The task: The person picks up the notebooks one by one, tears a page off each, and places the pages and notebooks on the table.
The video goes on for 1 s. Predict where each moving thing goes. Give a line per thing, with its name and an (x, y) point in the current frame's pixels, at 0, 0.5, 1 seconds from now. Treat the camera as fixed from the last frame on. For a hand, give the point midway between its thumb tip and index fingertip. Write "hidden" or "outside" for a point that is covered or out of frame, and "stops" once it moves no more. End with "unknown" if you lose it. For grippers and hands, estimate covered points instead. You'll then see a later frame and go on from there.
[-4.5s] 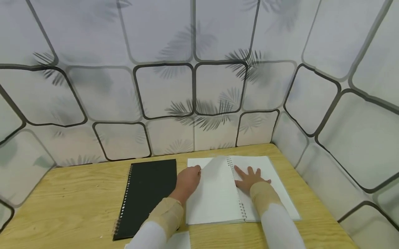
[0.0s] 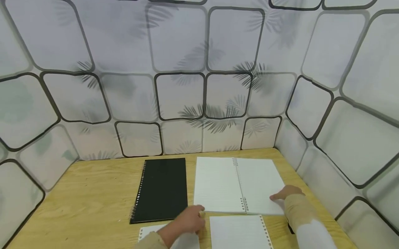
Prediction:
left hand: (205, 217) (194, 203) (194, 203)

